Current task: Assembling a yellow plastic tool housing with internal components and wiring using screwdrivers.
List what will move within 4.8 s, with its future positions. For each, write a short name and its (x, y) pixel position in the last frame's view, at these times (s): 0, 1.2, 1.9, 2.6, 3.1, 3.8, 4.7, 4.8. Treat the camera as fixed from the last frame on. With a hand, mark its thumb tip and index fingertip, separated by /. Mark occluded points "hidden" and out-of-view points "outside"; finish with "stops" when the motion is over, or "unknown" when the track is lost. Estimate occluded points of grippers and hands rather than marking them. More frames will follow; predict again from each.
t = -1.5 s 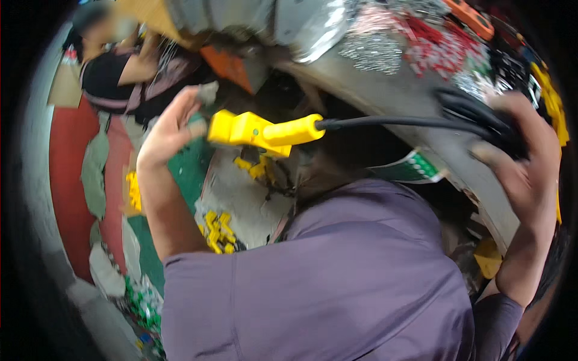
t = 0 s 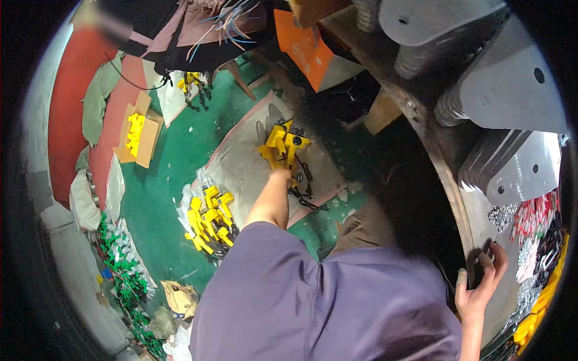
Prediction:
assembled yellow tool with black cord: (284, 144) (374, 226) stops
metal heating plate with white wires: hidden (520, 221) (499, 271) (490, 289) (485, 283) stops
black plastic spacer plate: hidden (545, 258) (523, 295) (486, 303) (485, 290) (497, 308) stops
left hand: (274, 177)/(271, 177) (499, 249)/(530, 247) (477, 284)/(517, 259) (467, 300)/(506, 288) (466, 298)/(504, 278) (493, 319)/(527, 309) unknown
right hand: (467, 271)/(484, 254) (541, 259)/(547, 254) (511, 309)/(521, 296) (471, 310)/(497, 299) unknown

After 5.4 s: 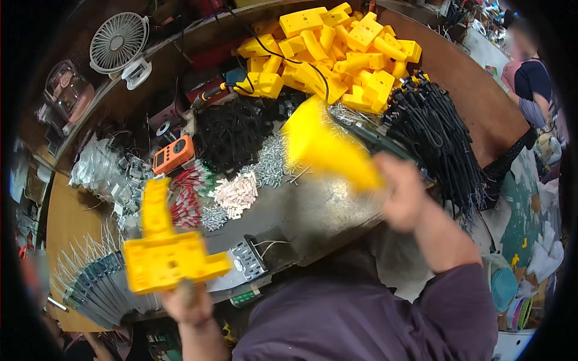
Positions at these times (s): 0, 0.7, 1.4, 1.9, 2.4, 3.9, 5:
yellow housing half with handle: (169, 253) (237, 283) (263, 279) (220, 283) (229, 242) (298, 234) (277, 238)
yellow housing half with handle: (325, 144) (400, 63) (400, 63) (400, 63) (400, 63) hidden hidden
long silver screw: hidden (294, 159) (270, 247) (206, 247) hidden hidden hidden
long silver screw: hidden hidden hidden (322, 159) (251, 247) hidden hidden
left hand: (196, 277)/(167, 240) (214, 286)/(223, 263) (250, 278)/(258, 253) (212, 279)/(227, 253) (224, 257)/(226, 238) (275, 270)/(240, 223) (281, 277)/(250, 223)
right hand: (364, 190)/(362, 166) (313, 169)/(298, 163) (267, 256)/(264, 247) (337, 159)/(321, 152) (262, 251)/(268, 225) (336, 227)/(308, 212) (310, 239)/(289, 211)

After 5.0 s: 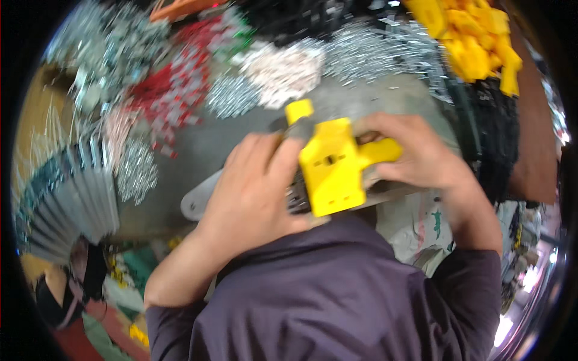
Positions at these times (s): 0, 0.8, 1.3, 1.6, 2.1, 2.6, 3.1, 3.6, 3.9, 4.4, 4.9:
metal heating plate with white wires: (248, 190) (265, 207) (241, 208) (250, 210) (250, 210) (250, 210) (267, 203) (267, 204) (261, 204) (247, 196) (247, 196)
yellow housing half with handle: (338, 164) (343, 178) (333, 178) (335, 174) stops
dark green electric screwdriver: (468, 131) (481, 132) (427, 123) (429, 124) (432, 124) (438, 129) (431, 129) (432, 130) (430, 128) (450, 126) (460, 159)
small silver nut: hidden hidden hidden hidden (158, 173) (266, 171) (280, 161) hidden hidden hidden hidden
left hand: (312, 216)/(301, 126) (307, 217)/(297, 146) (307, 224)/(300, 152) (246, 191)/(218, 142) (159, 185)/(144, 162) (257, 183)/(249, 136) (271, 175)/(275, 129) (269, 175)/(273, 158) (271, 172)/(275, 156) (148, 133)/(131, 128) (142, 132)/(135, 111)
right hand: (369, 177)/(357, 128) (509, 135)/(493, 99) (463, 115)/(443, 105) (463, 115)/(448, 105) (469, 121)/(455, 101) (472, 122)/(456, 105) (469, 126)/(453, 109) (470, 129)/(454, 111) (467, 125)/(451, 108) (486, 124)/(473, 102) (497, 160)/(480, 136)

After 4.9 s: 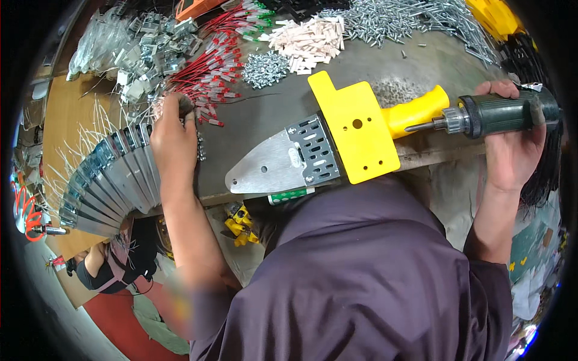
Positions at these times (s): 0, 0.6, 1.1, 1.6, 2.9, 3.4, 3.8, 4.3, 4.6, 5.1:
metal heating plate with white wires: (284, 162) (284, 162) (275, 163) (278, 159) (278, 161) (286, 160) (241, 151) (274, 168) (279, 170) (273, 169)
black plastic spacer plate: (331, 144) (331, 144) (331, 147) (331, 147) (333, 148) (329, 152) (315, 154) (297, 158) (304, 158) (293, 156)
yellow housing half with handle: (364, 129) (364, 129) (363, 131) (362, 130) (365, 132) (359, 130) (323, 92) (334, 144) (339, 146) (324, 149)
dark green electric screwdriver: (499, 114) (483, 124) (482, 123) (481, 125) (487, 129) (531, 97) (498, 57) (503, 76) stops
small silver nut: (188, 114) (282, 167) (317, 174) hidden hidden hidden hidden hidden hidden hidden
green indicator light with wires: hidden hidden hidden hidden hidden hidden hidden hidden (245, 13) (300, 99)
left hand: (189, 116)/(179, 98) (271, 163)/(251, 132) (312, 178)/(314, 149) (321, 181)/(315, 153) (322, 178)/(320, 172) (313, 185)/(294, 139) (257, 154)/(233, 130) (273, 150)/(269, 126) (280, 147)/(274, 127) (275, 147)/(264, 116)
right hand: (539, 117)/(517, 90) (521, 116)/(496, 99) (514, 117)/(493, 100) (513, 115)/(491, 98) (514, 118)/(493, 101) (532, 87)/(513, 77) (498, 80)/(511, 67) (305, 11)/(301, 9) (271, 6)/(263, 0) (331, 110)/(327, 100)

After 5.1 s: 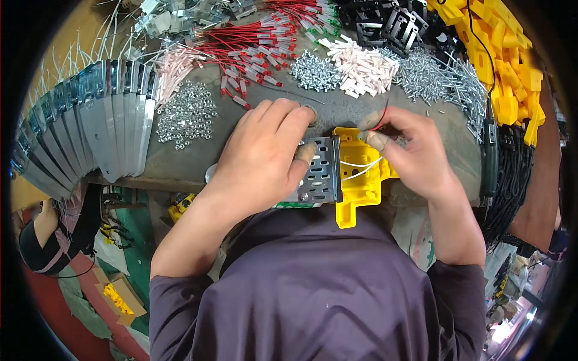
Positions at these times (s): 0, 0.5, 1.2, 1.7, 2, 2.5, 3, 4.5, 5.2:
metal heating plate with white wires: (284, 171) (292, 178) (297, 171) (296, 169) (293, 171) (294, 178) (294, 180) (322, 193) (282, 183)
yellow housing half with handle: (361, 171) (364, 181) (372, 168) (371, 168) (366, 170) (366, 176) (367, 174) (382, 184) (368, 180)
green indicator light with wires: (377, 125) (352, 142) (361, 129) stops
red indicator light with wires: hidden hidden (265, 50) (340, 54) (391, 136) (375, 140) (376, 141) hidden (384, 131)
left hand: (299, 150)/(308, 117) (308, 207)/(311, 137) (315, 202)/(317, 135) (312, 196)/(314, 133) (307, 199)/(314, 135) (305, 202)/(313, 139) (307, 203)/(311, 137) (365, 158)/(356, 109) (309, 220)/(312, 147)
right hand: (368, 138)/(365, 127) (374, 151)/(367, 138) (280, 54)/(274, 45) (345, 62)/(337, 50) (386, 143)/(379, 131) (379, 150)/(376, 137) (375, 150)/(375, 127) (370, 142)/(355, 136) (394, 139)/(396, 123)

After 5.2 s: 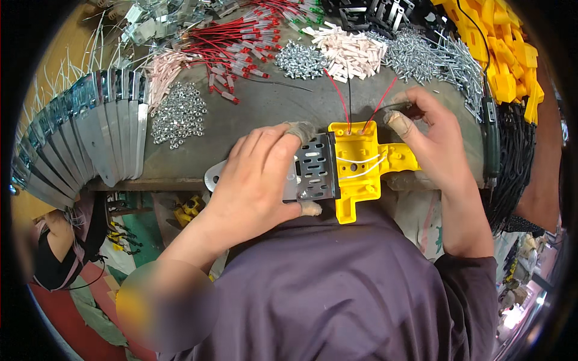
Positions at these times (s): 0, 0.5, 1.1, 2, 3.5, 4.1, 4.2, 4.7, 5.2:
metal heating plate with white wires: (275, 173) (254, 157) stops
black plastic spacer plate: (333, 165) (333, 156) (332, 144) stops
green indicator light with wires: (348, 113) (342, 94) (329, 68) stops
red indicator light with wires: (374, 113) (372, 98) (370, 109) (376, 106) stops
left hand: (305, 208)/(300, 134) (326, 158)/(349, 147) (339, 130)/(307, 77) (328, 93)/(294, 46) (342, 138)/(360, 107) (356, 144)/(360, 110) (357, 146)/(341, 100) (340, 135)/(335, 108) (364, 151)/(344, 110)
right hand: (385, 120)/(386, 104) (349, 108)/(354, 98) (365, 125)/(368, 91) (371, 120)/(368, 110) (400, 155)/(393, 132) (380, 152)/(384, 137) (390, 123)/(399, 98) (382, 148)/(379, 133) (391, 154)/(382, 144)

